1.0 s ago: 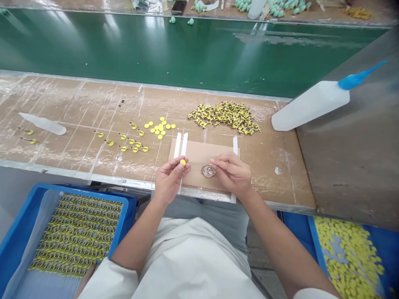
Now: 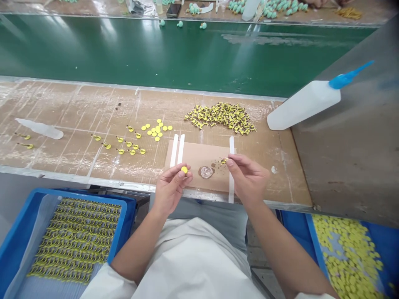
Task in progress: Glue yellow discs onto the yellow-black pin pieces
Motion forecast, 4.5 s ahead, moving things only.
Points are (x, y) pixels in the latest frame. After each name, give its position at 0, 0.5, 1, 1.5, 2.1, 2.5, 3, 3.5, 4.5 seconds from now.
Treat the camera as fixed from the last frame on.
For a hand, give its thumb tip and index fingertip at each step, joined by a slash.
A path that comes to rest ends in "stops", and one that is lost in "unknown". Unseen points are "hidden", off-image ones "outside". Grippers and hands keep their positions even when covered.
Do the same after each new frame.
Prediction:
yellow disc: (185, 169) (192, 174) (200, 177) (206, 184) (205, 184) (205, 185) (206, 187) (204, 186) (207, 188)
yellow-black pin piece: (223, 160) (219, 164) (221, 174) (214, 185) (211, 184) stops
left hand: (184, 171)/(184, 164) (194, 177)/(191, 168) (199, 179)/(200, 172) (207, 187)/(207, 177) (205, 188)/(206, 178) (205, 188)/(205, 178) (206, 190)/(206, 180) (205, 192)/(204, 181) (208, 190)/(207, 181)
right hand: (228, 160)/(229, 156) (223, 163)/(224, 159) (227, 172)/(228, 166) (222, 187)/(222, 180) (217, 187)/(219, 180) (216, 187)/(218, 181) (217, 189)/(218, 184) (213, 189)/(214, 184) (216, 186)/(217, 181)

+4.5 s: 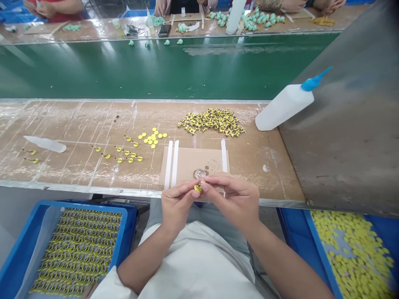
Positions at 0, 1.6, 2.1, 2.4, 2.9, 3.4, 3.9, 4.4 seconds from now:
yellow disc: (198, 189) (153, 152) (144, 154) (144, 151) stops
yellow-black pin piece: (199, 185) (153, 149) (143, 152) stops
bunch of yellow discs: (153, 137) (153, 137) (153, 137) (153, 137) (155, 147) (157, 144) (158, 142) (161, 141)
left hand: (198, 191)/(197, 182) (63, 222)/(77, 195) unknown
right hand: (204, 186)/(205, 181) (155, 151)/(153, 150) (145, 153)/(144, 152) (143, 147)/(145, 146) (157, 144)/(144, 143) (153, 155)/(146, 141) (156, 151)/(154, 147) (160, 152)/(156, 137)

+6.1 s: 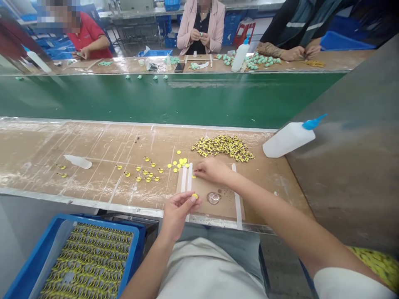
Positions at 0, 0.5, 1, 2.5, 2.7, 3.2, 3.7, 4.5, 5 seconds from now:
yellow disc: (195, 196) hidden hidden (190, 211) (189, 210) (189, 192) (191, 188) stops
yellow-black pin piece: hidden hidden (212, 156) (219, 163) (220, 161) (226, 178) (220, 194) stops
right hand: (197, 172)/(196, 173) (221, 157)/(222, 159) (213, 159)/(214, 157) (218, 164)/(217, 163) (221, 164)/(218, 163) (229, 179)/(225, 174) (222, 195)/(221, 190) (220, 195)/(216, 192) (222, 195)/(219, 193)

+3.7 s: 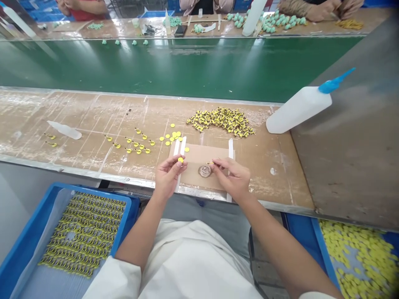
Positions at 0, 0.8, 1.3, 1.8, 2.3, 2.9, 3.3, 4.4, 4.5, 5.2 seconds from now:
yellow disc: (181, 159) (181, 159) (181, 160) (181, 160) (183, 164) (210, 177) stops
yellow-black pin piece: (210, 164) (205, 164) (207, 164) (207, 163) (221, 158) (220, 174) (218, 175) (218, 178) stops
left hand: (181, 163)/(180, 156) (181, 162)/(180, 156) (181, 163)/(180, 155) (181, 163)/(180, 156) (185, 167)/(183, 159) (210, 179)/(210, 170) (210, 180)/(210, 171) stops
right hand: (213, 166)/(212, 161) (211, 166)/(206, 161) (213, 167)/(209, 163) (213, 167)/(206, 163) (224, 160)/(227, 154) (223, 178)/(229, 171) (223, 180)/(225, 174) stops

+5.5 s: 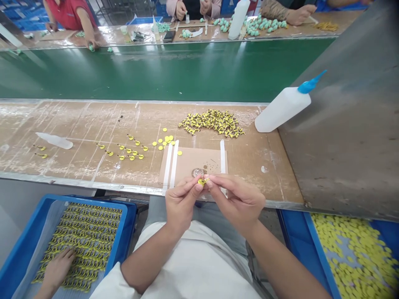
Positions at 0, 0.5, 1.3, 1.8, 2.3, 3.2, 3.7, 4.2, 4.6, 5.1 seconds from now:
yellow disc: (201, 182) (201, 183) (201, 202) (197, 203) (193, 205) (170, 150) (143, 137) stops
yellow-black pin piece: (204, 181) (203, 180) (203, 199) (198, 199) (194, 201) (171, 147) (142, 135) stops
left hand: (201, 185)/(200, 177) (201, 183)/(201, 176) (205, 205)/(198, 197) (201, 209)/(194, 198) (196, 209)/(191, 200) (137, 179)/(137, 170) unknown
right hand: (211, 184)/(208, 180) (207, 181)/(208, 175) (206, 197)/(209, 189) (201, 197)/(204, 190) (197, 201)/(199, 193) (170, 145)/(175, 140) (143, 136)/(142, 136) (161, 139)/(162, 138) (179, 159)/(179, 154) (180, 162)/(178, 157)

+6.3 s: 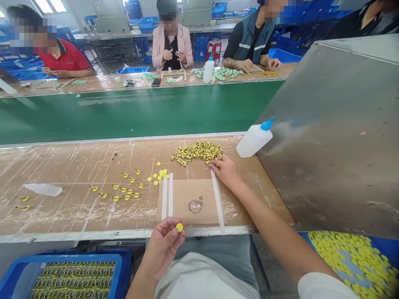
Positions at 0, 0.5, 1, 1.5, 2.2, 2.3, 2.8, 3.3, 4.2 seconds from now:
yellow disc: (180, 227) (178, 224) (179, 220) (180, 219) (180, 220) (180, 220) (181, 221) (178, 218) (176, 206)
yellow-black pin piece: hidden hidden hidden (220, 154) (219, 158) (218, 158) (221, 169) (221, 174) (203, 189)
left hand: (180, 230)/(177, 223) (176, 227)/(176, 219) (177, 222)/(177, 216) (179, 220)/(178, 215) (179, 220)/(178, 214) (180, 220)/(178, 215) (181, 224)/(179, 215) (179, 221)/(176, 213) (175, 208)/(175, 201)
right hand: (211, 165)/(211, 163) (211, 162)/(212, 162) (216, 154)/(215, 156) (217, 147)/(219, 153) (218, 158)/(219, 157) (219, 159)/(219, 156) (218, 174)/(221, 168) (219, 176)/(220, 172) (207, 189)/(206, 186)

